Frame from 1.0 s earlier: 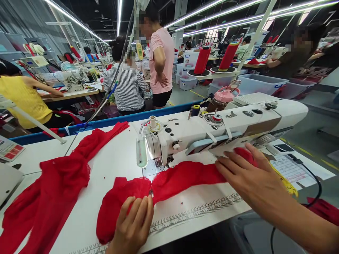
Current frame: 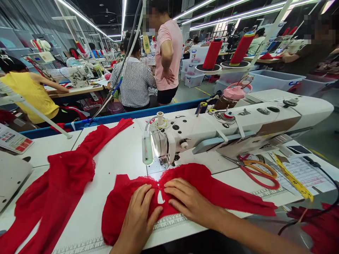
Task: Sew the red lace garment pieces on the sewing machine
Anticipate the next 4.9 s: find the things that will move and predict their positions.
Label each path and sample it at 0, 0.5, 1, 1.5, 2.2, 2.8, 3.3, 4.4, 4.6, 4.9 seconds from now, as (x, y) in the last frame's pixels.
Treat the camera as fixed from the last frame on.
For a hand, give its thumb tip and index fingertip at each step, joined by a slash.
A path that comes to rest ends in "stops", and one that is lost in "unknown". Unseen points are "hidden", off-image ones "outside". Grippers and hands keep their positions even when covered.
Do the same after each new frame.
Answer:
red lace bra piece: (162, 189) (164, 198) (172, 214) (168, 215) (165, 187) (163, 192) (162, 189) (158, 191) (154, 191) (151, 192)
left hand: (159, 202)/(156, 188) (155, 195)/(156, 180) (154, 218)/(160, 219) (160, 226)/(160, 221) (155, 181)/(150, 171) (158, 198)/(156, 178) (158, 199)/(156, 178) (156, 215)/(163, 202) stops
right hand: (170, 199)/(163, 191) (176, 189)/(175, 196) (184, 224)/(180, 221) (182, 224)/(173, 217) (176, 178)/(171, 169) (173, 202)/(165, 179) (173, 200)/(163, 186) (168, 194)/(164, 193) (162, 190)/(165, 199) (160, 189)/(163, 195)

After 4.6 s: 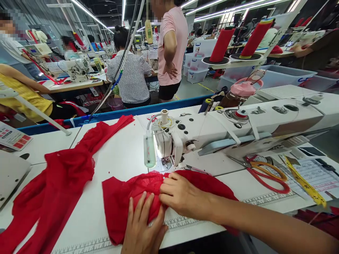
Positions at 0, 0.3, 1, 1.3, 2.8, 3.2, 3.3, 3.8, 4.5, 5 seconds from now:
red lace bra piece: (156, 193) (153, 194) (157, 196) (165, 196) (169, 201) (171, 190) (169, 189) (170, 191) (168, 187) (168, 184)
left hand: (157, 218)/(164, 205) (158, 219)/(164, 206) (157, 219)/(164, 204) (138, 225)/(142, 210) (143, 240)/(153, 227) (159, 197)/(167, 186) (162, 182)/(161, 169) (165, 178)/(166, 182) (160, 175)/(161, 169) (164, 190)/(165, 180)
right hand: (164, 193)/(168, 202) (163, 192)/(165, 198) (166, 194)/(168, 198) (188, 213)/(177, 198) (206, 213)/(190, 205) (180, 187)/(171, 182) (174, 179)/(170, 172) (172, 179)/(173, 182) (178, 173)/(172, 171) (172, 193)/(170, 179)

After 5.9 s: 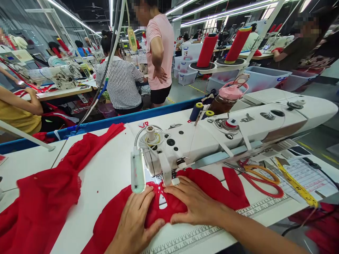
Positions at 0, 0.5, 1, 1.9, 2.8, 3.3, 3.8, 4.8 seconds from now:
left hand: (160, 218)/(154, 192) (159, 212)/(153, 189) (158, 213)/(153, 188) (152, 204)/(160, 199) (151, 206)/(159, 197) (152, 205)/(159, 198) (154, 209)/(157, 198) (155, 210)/(157, 198)
right hand: (171, 227)/(164, 191) (169, 219)/(163, 187) (169, 219)/(163, 187) (168, 212)/(160, 193) (170, 204)/(162, 189) (170, 205)/(164, 188) (173, 215)/(168, 189) (173, 215)/(167, 189)

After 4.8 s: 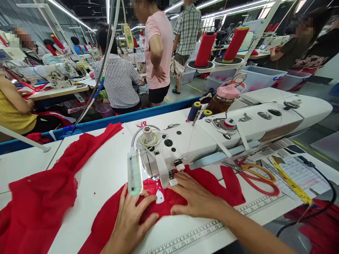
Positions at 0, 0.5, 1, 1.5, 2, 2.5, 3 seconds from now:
left hand: (153, 211)/(155, 198) (152, 210)/(155, 198) (153, 210)/(155, 198) (154, 211)/(155, 199) (154, 216)/(159, 211) (152, 226)/(159, 211) (158, 216)/(158, 204)
right hand: (171, 215)/(166, 189) (171, 215)/(164, 188) (171, 214)/(164, 190) (171, 215)/(164, 191) (168, 211)/(162, 199) (162, 210)/(157, 209) (166, 209)/(169, 212)

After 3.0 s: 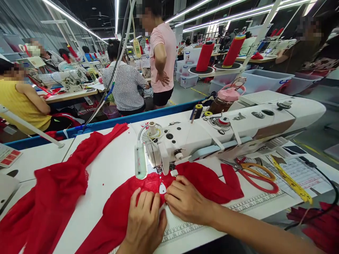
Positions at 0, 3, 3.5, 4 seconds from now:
yellow measuring tape: (292, 183) (292, 183) (290, 188) (185, 237)

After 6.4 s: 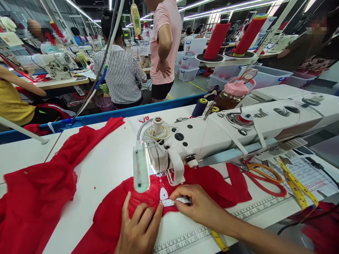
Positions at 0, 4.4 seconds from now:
red lace bra piece: (162, 195) outside
yellow measuring tape: (207, 223) outside
left hand: (154, 218)/(163, 204) outside/(109, 225)
right hand: (177, 202)/(171, 204) outside

